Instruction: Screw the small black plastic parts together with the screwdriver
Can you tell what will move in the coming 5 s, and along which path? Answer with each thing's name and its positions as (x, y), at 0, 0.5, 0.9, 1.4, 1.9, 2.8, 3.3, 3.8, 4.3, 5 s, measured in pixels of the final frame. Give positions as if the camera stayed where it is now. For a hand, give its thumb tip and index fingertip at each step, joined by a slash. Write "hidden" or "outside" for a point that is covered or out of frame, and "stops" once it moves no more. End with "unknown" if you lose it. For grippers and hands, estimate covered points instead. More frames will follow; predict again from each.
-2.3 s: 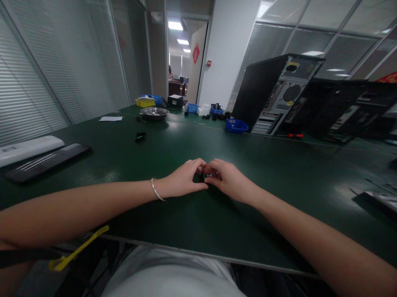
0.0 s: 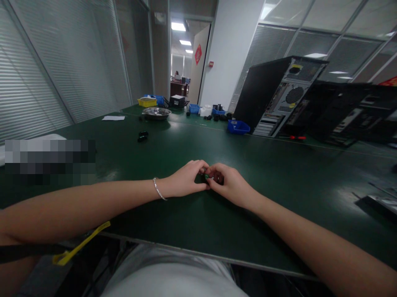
small black plastic housing: (201, 177) (201, 177) (201, 178) (201, 177) (205, 181) (201, 177) (199, 176) (172, 154) (154, 139) (154, 139)
left hand: (209, 188)/(212, 174) (209, 187)/(211, 174) (209, 188)/(212, 175) (210, 189)/(211, 173) (207, 187)/(209, 182) (206, 185)/(207, 187) (208, 184)/(207, 179) (160, 143)/(161, 133) (144, 133)/(142, 126) (137, 137)/(138, 135)
right hand: (210, 182)/(206, 176) (209, 181)/(207, 177) (209, 181)/(207, 178) (209, 180)/(206, 179) (209, 180)/(204, 179) (212, 167)/(208, 170) (222, 165)/(216, 163) (219, 176)/(213, 173) (219, 179)/(213, 175) (219, 180)/(214, 174)

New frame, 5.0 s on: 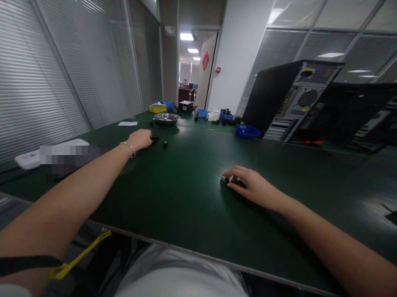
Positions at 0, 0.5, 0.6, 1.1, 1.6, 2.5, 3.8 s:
small black plastic housing: hidden (154, 139) (159, 143) (210, 178) (210, 178) (213, 181) (216, 182)
left hand: (150, 142)/(151, 140) (153, 143)/(153, 141) (158, 141)/(158, 138) (209, 182)/(211, 178) (211, 184)/(211, 179) (215, 187)/(215, 182) (214, 187)/(215, 182)
right hand: (230, 185)/(224, 179) (238, 185)/(236, 181) (238, 185)/(236, 181) (238, 185)/(235, 182) (237, 186)/(234, 183) (231, 188)/(225, 183) (230, 182)/(222, 179)

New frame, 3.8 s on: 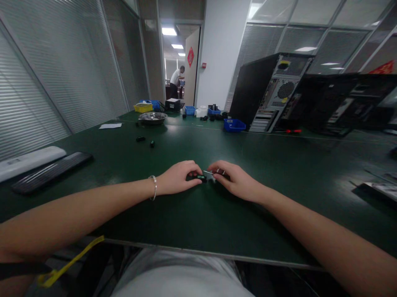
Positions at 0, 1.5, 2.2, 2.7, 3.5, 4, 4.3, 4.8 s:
left hand: (201, 183)/(202, 177) (201, 182)/(202, 178) (201, 183)/(202, 179) (202, 183)/(202, 179) (202, 184)/(204, 175) (202, 184)/(203, 174) (202, 185)/(204, 173) (181, 189)/(191, 177)
right hand: (216, 176)/(209, 174) (220, 180)/(213, 181) (215, 178)/(210, 178) (219, 180)/(213, 181) (217, 174)/(211, 173) (212, 180)/(205, 179) (213, 176)/(206, 175) (220, 172)/(214, 170)

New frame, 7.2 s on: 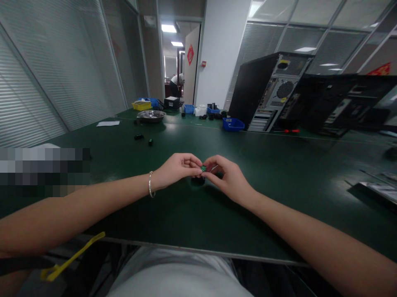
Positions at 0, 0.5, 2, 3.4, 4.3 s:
tiny green circuit board: (203, 168) (208, 165) (204, 179) stops
left hand: (205, 173)/(203, 167) (193, 181)/(207, 172) (205, 193)/(206, 177) stops
right hand: (204, 175)/(203, 167) (210, 171)/(208, 164) (205, 185)/(202, 179) stops

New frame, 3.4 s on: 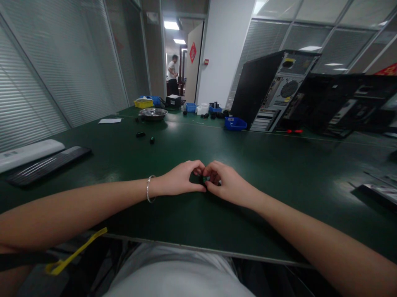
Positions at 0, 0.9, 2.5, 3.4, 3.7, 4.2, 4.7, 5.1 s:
small black plastic housing: (152, 140) (152, 140) (152, 140) hidden hidden hidden (204, 173) (207, 171)
small black plastic housing: (198, 178) (197, 179) (143, 137) (154, 139) stops
left hand: (207, 192)/(208, 177) (207, 192)/(208, 176) (146, 142)/(147, 135) (153, 142)/(151, 139) (152, 141)/(153, 139) (153, 131)/(154, 130) (209, 169)/(210, 168) (207, 169)/(209, 165)
right hand: (208, 184)/(204, 178) (208, 183)/(203, 179) (216, 173)/(211, 172) (214, 176)/(209, 175) (214, 177)/(208, 176) (214, 176)/(208, 175) (212, 172)/(207, 170) (214, 170)/(208, 169)

